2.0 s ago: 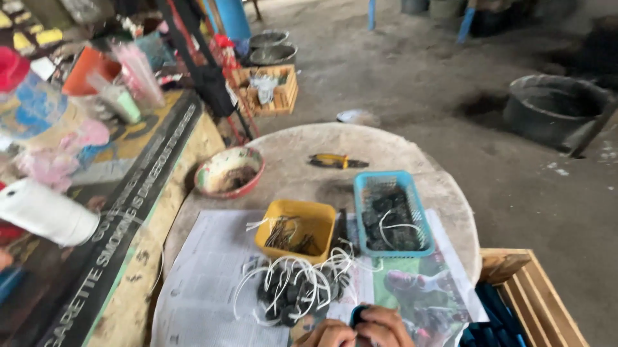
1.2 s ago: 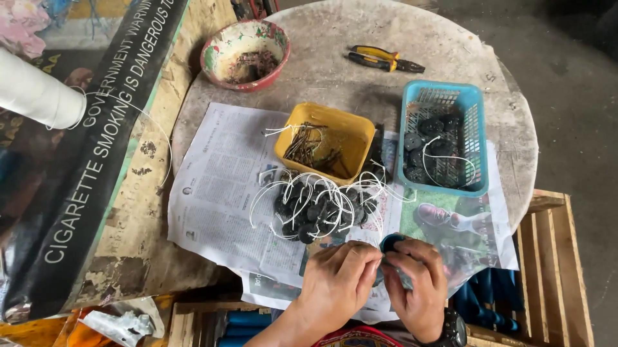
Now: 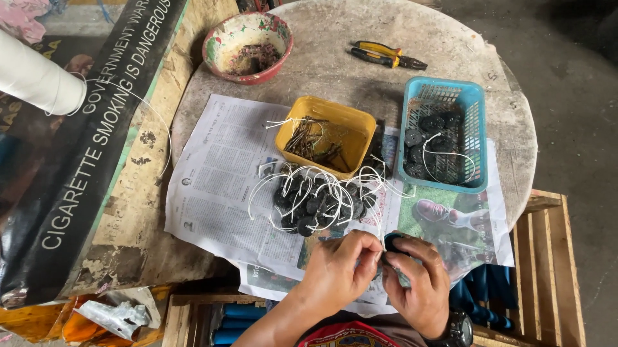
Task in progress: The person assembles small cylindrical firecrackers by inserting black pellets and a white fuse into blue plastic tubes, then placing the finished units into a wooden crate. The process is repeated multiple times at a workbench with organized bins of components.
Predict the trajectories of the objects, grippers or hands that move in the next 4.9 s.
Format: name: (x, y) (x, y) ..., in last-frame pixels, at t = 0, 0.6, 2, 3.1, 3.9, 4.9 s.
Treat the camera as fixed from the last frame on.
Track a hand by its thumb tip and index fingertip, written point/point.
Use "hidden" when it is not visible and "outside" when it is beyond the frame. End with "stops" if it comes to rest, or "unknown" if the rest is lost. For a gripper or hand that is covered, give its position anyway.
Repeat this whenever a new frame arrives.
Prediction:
blue plastic tube: (389, 249) (381, 250) (384, 251) (381, 254) (386, 255) (378, 258)
left hand: (376, 250)/(373, 247) (372, 250)/(371, 246) (372, 249)/(374, 244) (373, 244)/(369, 251) (378, 250)/(377, 251) (374, 243)/(372, 217)
right hand: (387, 262)/(391, 253) (385, 258)/(385, 246) (385, 263)/(389, 252) (384, 262)/(397, 250) (387, 266)/(395, 256) (378, 267)/(377, 252)

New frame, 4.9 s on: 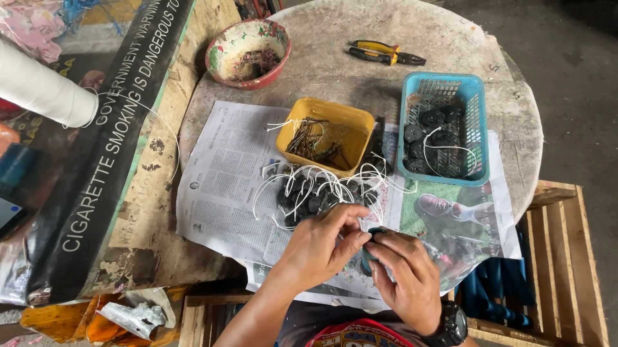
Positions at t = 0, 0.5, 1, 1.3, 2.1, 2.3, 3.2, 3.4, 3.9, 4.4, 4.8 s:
blue plastic tube: (372, 252) (374, 253) (369, 267) (368, 267) (369, 266) (367, 264) (368, 262) (369, 262) (364, 263) (380, 267) (402, 278)
white fuse string: (367, 228) (378, 231) hidden hidden hidden hidden (379, 248) (379, 247) (375, 249) (392, 251) (420, 256)
left hand: (365, 237)/(365, 212) (373, 232)/(361, 227) (388, 251)/(375, 248) (383, 261)/(373, 250) (383, 258)/(370, 253) (380, 256)/(368, 254) (378, 247)/(370, 247) (375, 242)/(367, 245) (364, 225)/(354, 232) (380, 231)/(372, 235) (415, 261)/(404, 261)
right hand: (372, 261)/(370, 246) (375, 264)/(375, 245) (382, 262)/(386, 251) (379, 263)/(377, 258) (384, 259)/(380, 255) (384, 258)/(379, 254) (385, 255)/(382, 257) (387, 255)/(384, 254) (387, 258)/(385, 257) (410, 261)/(402, 259) (425, 263)/(422, 259)

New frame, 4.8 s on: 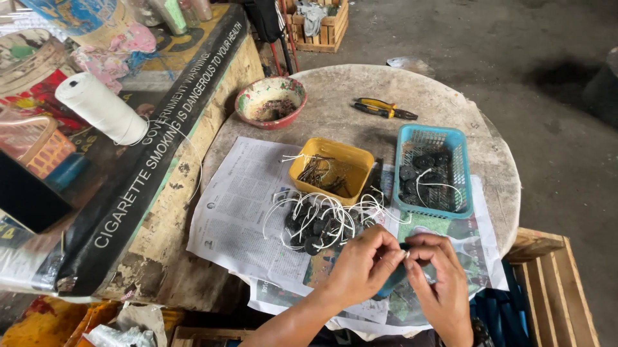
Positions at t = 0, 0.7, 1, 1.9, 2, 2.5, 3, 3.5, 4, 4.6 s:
blue plastic tube: (391, 275) (402, 271) (407, 271) (394, 268) (396, 264) (402, 258) stops
white fuse string: (406, 254) (423, 267) (429, 275) (424, 262) (420, 252) (423, 244) (425, 244) (426, 245) (422, 248) (402, 255)
thin metal nail: hidden hidden hidden (350, 184) (361, 202) (397, 251) (399, 249) (399, 252) (395, 253) (393, 255)
left hand: (400, 253)/(392, 256) (370, 177)/(362, 180) (338, 173)/(332, 173) (348, 173)/(353, 155) (357, 198)/(361, 197) (391, 253)/(385, 249) (389, 254)/(383, 250) (389, 256)/(383, 251) (389, 256)/(385, 253) (373, 253)/(370, 254)
right hand: (410, 261)/(407, 260) (419, 267)/(416, 269) (424, 268)/(420, 275) (414, 260)/(409, 260) (418, 253)/(411, 257) (423, 246)/(410, 249) (424, 247)/(414, 250) (424, 248)/(414, 251) (418, 251)/(410, 256) (401, 269)/(403, 250)

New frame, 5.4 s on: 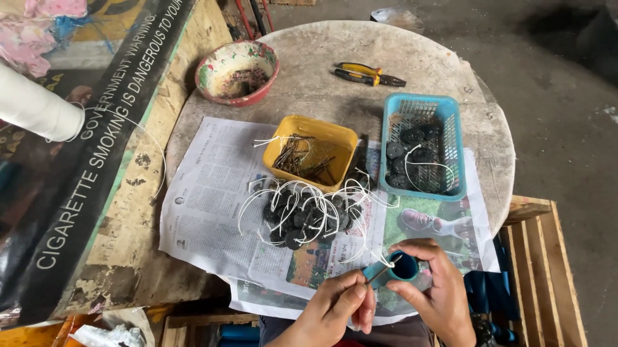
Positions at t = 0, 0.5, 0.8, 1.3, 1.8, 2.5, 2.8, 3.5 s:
blue plastic tube: (391, 270) (391, 270) (389, 269) (383, 270) (381, 270) (386, 270) (403, 275) (391, 277)
white fuse string: (385, 260) (383, 262) (379, 259) (378, 265) (380, 265) (391, 262) (409, 272) (390, 274)
thin metal nail: (383, 270) (384, 273) (383, 268) (380, 274) (383, 275) (385, 275) (389, 278) (389, 281)
left hand: (365, 284)/(370, 306) (366, 289)/(374, 312) (371, 289)/(378, 314) (372, 297)/(367, 318) (375, 299)/(374, 319) (367, 289)/(361, 298) (371, 281)/(364, 293) (372, 281)/(358, 295)
right hand: (388, 282)/(400, 249) (380, 282)/(389, 243) (385, 279)/(390, 246) (381, 283)/(382, 248) (378, 282)/(384, 247) (390, 289)/(396, 243) (417, 281)/(410, 274) (392, 295)/(378, 260)

